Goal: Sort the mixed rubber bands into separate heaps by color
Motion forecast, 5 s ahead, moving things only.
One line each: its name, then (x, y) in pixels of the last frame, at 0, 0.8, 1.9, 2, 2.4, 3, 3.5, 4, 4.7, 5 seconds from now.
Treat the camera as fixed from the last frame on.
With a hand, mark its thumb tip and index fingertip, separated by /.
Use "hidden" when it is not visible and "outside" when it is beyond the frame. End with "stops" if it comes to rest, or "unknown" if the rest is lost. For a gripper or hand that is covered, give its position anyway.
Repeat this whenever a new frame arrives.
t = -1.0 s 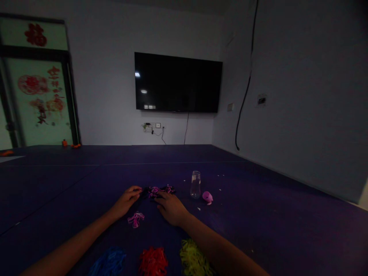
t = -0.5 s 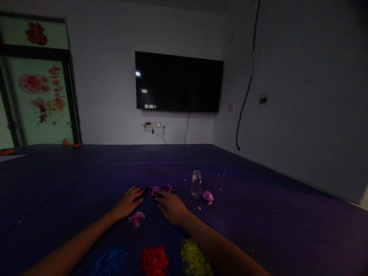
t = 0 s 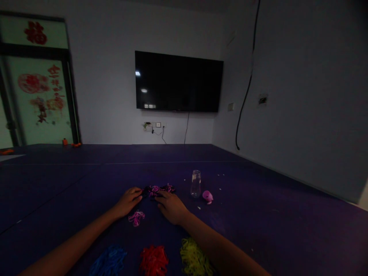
pink rubber band: hidden hidden hidden hidden hidden (150, 193) (142, 197) (137, 211) hidden hidden
left hand: (142, 196)/(146, 193) (146, 200)/(151, 199) (146, 202)/(152, 192) (147, 204)/(153, 194) (148, 204)/(154, 196) (147, 202)/(153, 196) (142, 191)/(146, 197) (142, 192)/(134, 209) (146, 198)/(151, 200) (148, 204)/(154, 200)

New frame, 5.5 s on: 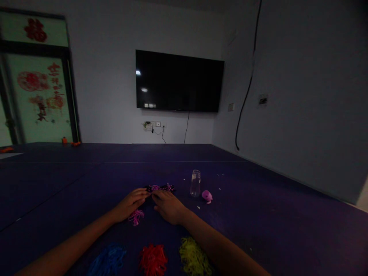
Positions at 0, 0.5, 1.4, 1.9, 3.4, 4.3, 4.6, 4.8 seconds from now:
left hand: (146, 199)/(152, 196) (140, 189)/(137, 207) (147, 199)/(156, 193) (147, 195)/(155, 195) stops
right hand: (155, 210)/(150, 199) (157, 207)/(154, 198) (163, 198)/(160, 190) (158, 202)/(156, 195) (157, 202)/(154, 196) (157, 202)/(152, 194) stops

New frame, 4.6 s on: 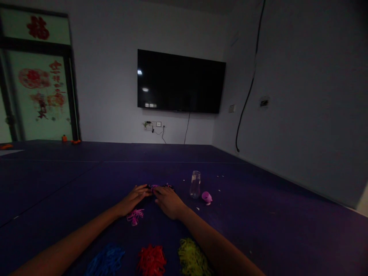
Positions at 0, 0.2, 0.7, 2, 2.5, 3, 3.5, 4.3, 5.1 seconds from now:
left hand: (146, 193)/(154, 195) (146, 193)/(154, 195) (145, 191)/(153, 196) (143, 189)/(149, 193) (139, 184)/(142, 201) (140, 186)/(139, 204) (145, 192)/(152, 197) (142, 184)/(148, 184) (143, 182)/(147, 189)

